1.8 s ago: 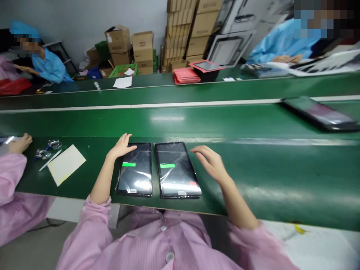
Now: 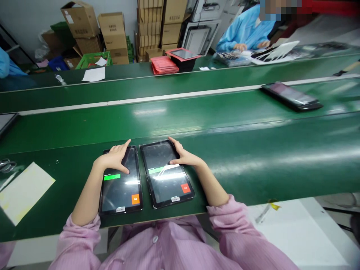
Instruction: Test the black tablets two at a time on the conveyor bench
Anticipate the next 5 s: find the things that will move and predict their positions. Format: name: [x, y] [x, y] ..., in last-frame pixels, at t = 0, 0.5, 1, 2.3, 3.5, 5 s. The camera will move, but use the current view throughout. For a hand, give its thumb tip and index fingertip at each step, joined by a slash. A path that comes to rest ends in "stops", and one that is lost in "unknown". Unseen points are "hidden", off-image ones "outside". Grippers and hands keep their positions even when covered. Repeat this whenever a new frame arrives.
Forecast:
left hand: [129, 174]/[130, 140] [131, 173]/[131, 142] [130, 168]/[130, 155] [137, 143]/[138, 148] [129, 157]/[133, 137] [135, 160]/[138, 158]
right hand: [169, 163]/[168, 137] [170, 149]/[169, 135] [171, 144]/[163, 144] [169, 135]/[171, 143] [163, 153]/[170, 134] [176, 156]/[173, 150]

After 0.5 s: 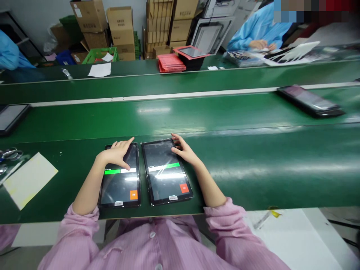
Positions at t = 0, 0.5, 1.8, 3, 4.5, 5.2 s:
left hand: [131, 168]/[133, 138] [131, 164]/[131, 151] [139, 140]/[139, 145] [130, 153]/[136, 134] [136, 157]/[139, 155] [111, 167]/[112, 152]
right hand: [171, 148]/[172, 134] [173, 143]/[165, 143] [171, 133]/[172, 142] [165, 151]/[172, 133] [177, 155]/[174, 149] [176, 174]/[171, 168]

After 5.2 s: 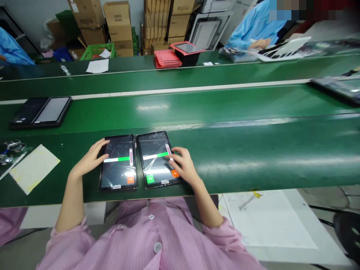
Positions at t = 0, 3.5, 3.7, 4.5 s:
black tablet: [118, 162] [150, 135] [158, 115] [156, 94]
black tablet: [158, 159] hidden [162, 133] [158, 112]
black tablet: [28, 111] [28, 111] [28, 111] [54, 106]
left hand: [109, 155]/[110, 143] [147, 131]/[151, 124] [146, 121]/[145, 118] [64, 126]/[72, 118]

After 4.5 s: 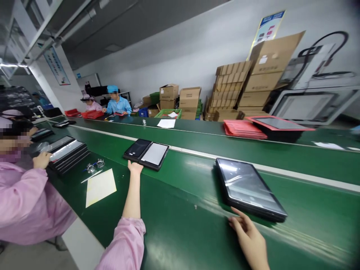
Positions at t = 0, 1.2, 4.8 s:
left hand: [130, 159]/[137, 155] [144, 157]/[150, 159] unknown
right hand: [232, 216]/[231, 209] [233, 217]/[231, 210] outside

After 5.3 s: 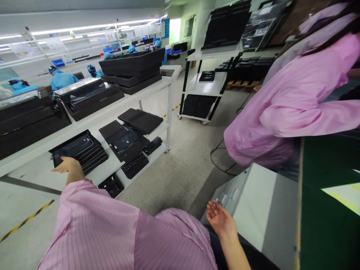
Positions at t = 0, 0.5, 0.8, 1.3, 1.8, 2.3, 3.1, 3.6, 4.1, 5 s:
left hand: [64, 155]/[64, 154] [187, 157]/[180, 145] unknown
right hand: [217, 206]/[215, 202] [223, 212]/[222, 205] unknown

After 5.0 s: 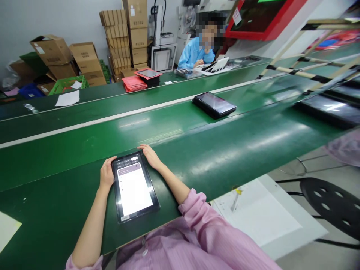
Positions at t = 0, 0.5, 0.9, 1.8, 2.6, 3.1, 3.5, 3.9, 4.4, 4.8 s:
black tablet: [134, 186] [135, 186] [135, 184] [135, 185] [125, 182] [120, 181] [122, 181] stops
white pen: [235, 201] [235, 201] [235, 201] [235, 201] [235, 201] [244, 202] [259, 213] [252, 206] [248, 202] [248, 202]
left hand: [108, 162]/[116, 158] [109, 162]/[117, 157] [116, 176]/[111, 155] [118, 187]/[113, 157] unknown
right hand: [143, 148]/[135, 148] [138, 172]/[136, 174] [149, 160]/[144, 159] [152, 155]/[144, 160] [245, 195]/[244, 195] [245, 197]/[241, 194] [246, 202]/[245, 203] [227, 198]/[232, 201] stops

